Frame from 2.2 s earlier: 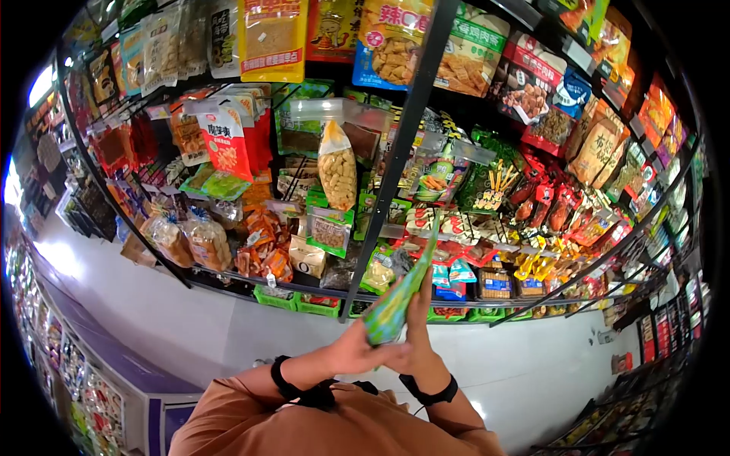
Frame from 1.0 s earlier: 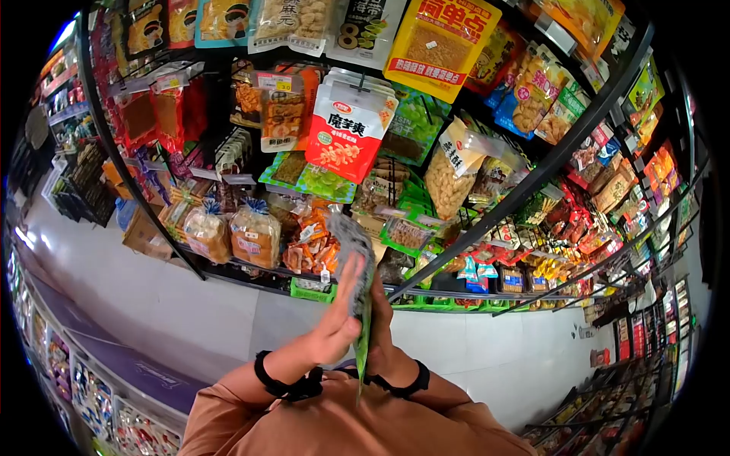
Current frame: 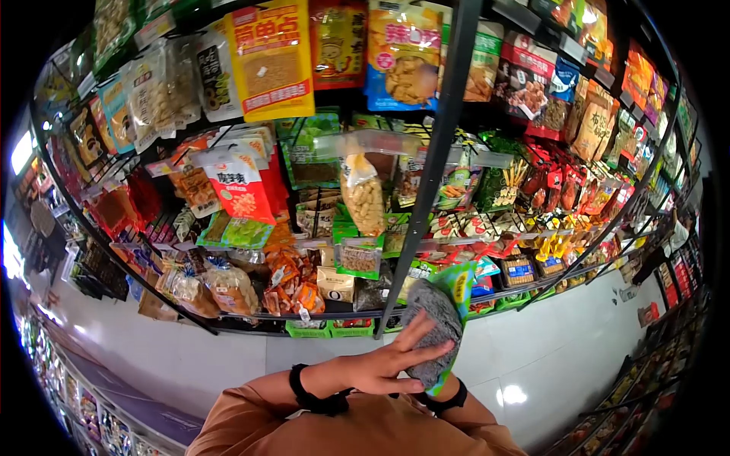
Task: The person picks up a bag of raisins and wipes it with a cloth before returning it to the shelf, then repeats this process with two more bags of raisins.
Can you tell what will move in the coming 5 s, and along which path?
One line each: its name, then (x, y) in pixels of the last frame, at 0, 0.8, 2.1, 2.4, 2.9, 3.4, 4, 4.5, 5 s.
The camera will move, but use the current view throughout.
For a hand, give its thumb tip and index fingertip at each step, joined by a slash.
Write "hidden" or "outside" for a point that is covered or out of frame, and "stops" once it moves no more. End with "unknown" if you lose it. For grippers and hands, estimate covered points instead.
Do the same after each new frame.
gray cleaning cloth: (435, 328) (499, 297) (271, 271) (261, 298) (249, 270) (361, 264) (455, 248) (396, 240) (337, 291)
green checkered raisin bag: (456, 299) hidden (291, 311) (261, 253) (255, 294) (371, 227) (470, 258) (423, 289) (336, 248)
left hand: (418, 383)/(446, 342) (501, 353)/(507, 293) (260, 315)/(284, 279) (249, 345)/(270, 310) (237, 292)/(271, 281) (383, 321)/(367, 265) (456, 266)/(456, 245) (408, 271)/(411, 245) (342, 348)/(357, 305)
right hand: (418, 343)/(433, 289) (493, 322)/(497, 269) (295, 329)/(275, 273) (258, 336)/(268, 264) (264, 345)/(238, 296) (351, 313)/(373, 240) (449, 300)/(465, 250) (402, 315)/(402, 258) (298, 312)/(316, 244)

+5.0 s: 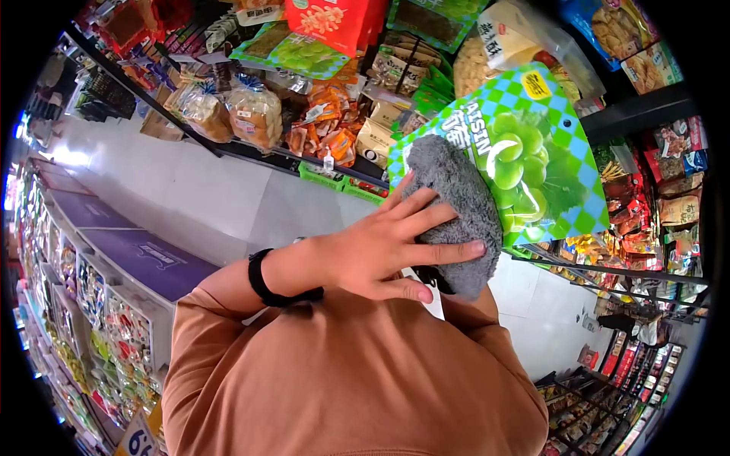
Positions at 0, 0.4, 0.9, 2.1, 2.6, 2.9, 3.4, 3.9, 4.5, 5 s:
gray cleaning cloth: (454, 211) (365, 114) (487, 216) (521, 197) (450, 107) (420, 135) (314, 123) (308, 156) (228, 153) (222, 113)
green checkered raisin bag: (502, 165) (387, 216) (549, 230) (568, 175) (509, 196) (524, 149) (441, 114) (429, 72) (306, 112) (289, 56)
left hand: (429, 294)/(472, 246) (352, 149)/(380, 130) (445, 293)/(483, 210) (518, 247)/(531, 208) (449, 144)/(455, 125) (415, 199)/(429, 140) (330, 127)/(331, 120) (320, 143)/(319, 139) (232, 138)/(240, 130) (207, 102)/(218, 99)
right hand: (389, 220)/(471, 138) (304, 251)/(376, 160) (442, 249)/(502, 173) (520, 218)/(544, 179) (446, 166)/(488, 125) (414, 155)/(463, 127) (404, 167)/(433, 148) (449, 69)/(454, 65) (325, 90)/(321, 86) (290, 53)/(283, 58)

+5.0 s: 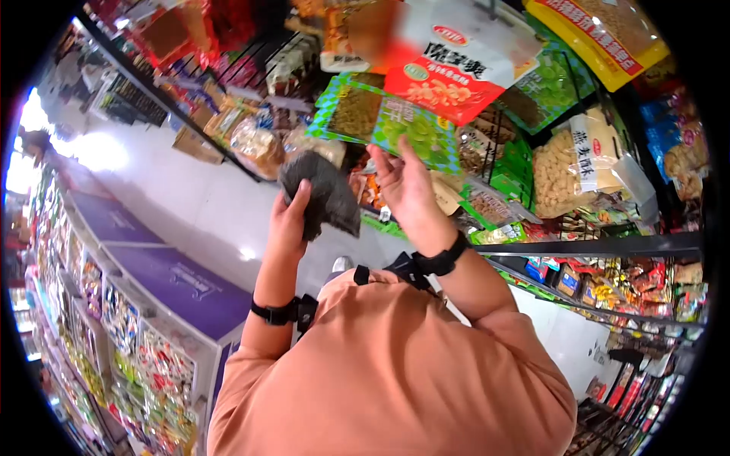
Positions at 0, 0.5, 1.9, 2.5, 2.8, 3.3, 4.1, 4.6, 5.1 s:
gray cleaning cloth: (322, 194) (363, 179) (368, 222) (542, 254) (563, 264) (576, 296) (574, 247) (534, 254) (566, 253)
green checkered raisin bag: (547, 85) (547, 85) (554, 172) (567, 265) (560, 290) (593, 325) (600, 320) (574, 222) (579, 285)
left hand: (304, 179)/(312, 172) (354, 160)/(360, 156) (350, 207)/(360, 198) (516, 300)/(535, 261) (559, 314)/(558, 270) (565, 335)/(562, 306) (572, 292)/(565, 236) (503, 310)/(537, 271) (537, 319)/(571, 271)
right hand: (404, 135)/(391, 136) (452, 156)/(436, 164) (577, 189)/(578, 175) (507, 296)/(573, 259) (518, 325)/(573, 289) (558, 342)/(604, 316) (567, 349)/(608, 315) (539, 273)/(575, 193) (547, 331)/(567, 261)

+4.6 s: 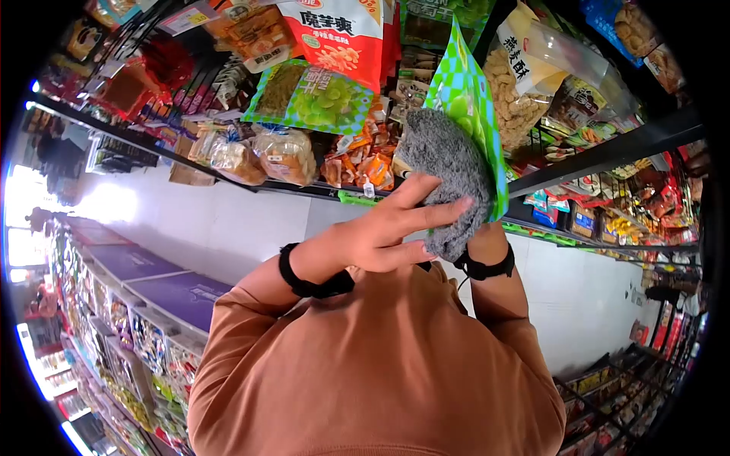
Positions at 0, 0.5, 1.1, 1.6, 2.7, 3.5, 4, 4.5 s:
gray cleaning cloth: (448, 177) (479, 162) (568, 219) (596, 282) (576, 248) (490, 231) (538, 246) (583, 232)
green checkered raisin bag: (470, 120) (520, 203) (600, 257) (639, 276) hidden (561, 208) (615, 244) (628, 272)
left hand: (428, 251)/(459, 196) (458, 254)/(498, 184) (550, 265)/(567, 225) (579, 320)/(592, 300) (549, 298)/(566, 261) (449, 286)/(478, 258) (519, 299)/(540, 281) (565, 307)/(576, 278)
right hand: (435, 194)/(473, 90) (491, 271)/(503, 177) (591, 319)/(601, 233) (591, 329)/(640, 260) unknown

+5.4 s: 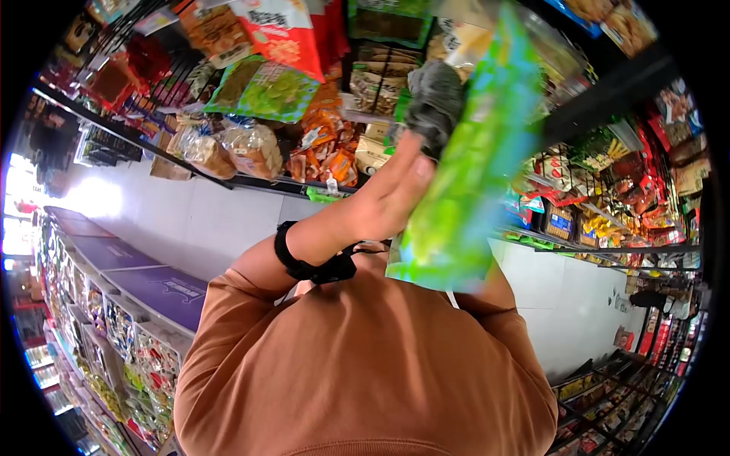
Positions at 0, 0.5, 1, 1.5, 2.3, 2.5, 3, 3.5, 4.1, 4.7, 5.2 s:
gray cleaning cloth: (435, 105) (318, 137) (351, 152) (469, 198) (527, 211) (558, 240) (479, 174) (376, 103) (505, 201) (537, 217) (480, 160)
green checkered raisin bag: (473, 165) (343, 74) (477, 91) (560, 140) (571, 222) (574, 207) (487, 177) (363, 193) (529, 220) (587, 234) (501, 233)
left hand: (439, 166)/(460, 125) (309, 206)/(326, 150) (336, 230)/(351, 175) (437, 240)/(471, 241) (532, 251)/(535, 227) (534, 302)/(546, 265) (461, 259)/(489, 208) (368, 161)/(414, 139) (471, 250)/(507, 220) (516, 270)/(537, 235) (476, 212)/(490, 166)
right hand: (410, 200)/(474, 106) (284, 130)/(339, 64) (409, 196)/(416, 155) (546, 249)/(500, 179) (560, 263)/(595, 220) (530, 253)/(544, 196) (505, 229)/(481, 155) (342, 254)/(391, 142) (524, 209)/(509, 175) (526, 274)/(571, 209) (498, 275)/(510, 175)

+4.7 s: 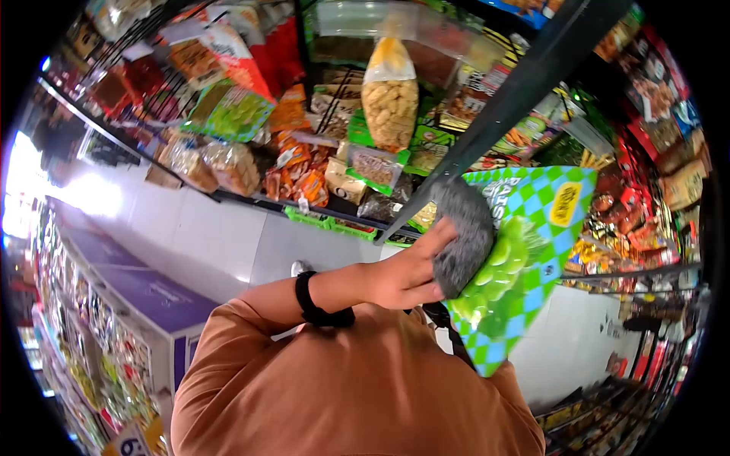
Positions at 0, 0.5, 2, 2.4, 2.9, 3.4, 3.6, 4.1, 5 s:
gray cleaning cloth: (462, 234) (363, 169) (397, 214) (472, 203) (455, 191) (343, 186) (223, 173) (153, 198) (194, 199)
green checkered raisin bag: (519, 251) (357, 243) (453, 199) (500, 273) (527, 251) (388, 182) (275, 134) (194, 130) (203, 108)
left hand: (435, 291)/(462, 253) (355, 222)/(379, 175) (370, 266)/(394, 253) (461, 251)/(478, 212) (450, 243)/(463, 202) (329, 237)/(338, 195) (232, 193)/(237, 174) (139, 191)/(152, 184) (181, 185)/(196, 184)
right hand: (437, 295)/(499, 221) (363, 287)/(385, 181) (403, 202)/(403, 174) (470, 245)/(477, 211) (455, 221)/(484, 180) (353, 168)/(390, 125) (320, 158)/(361, 125) (212, 132)/(216, 128) (274, 64)/(277, 71)

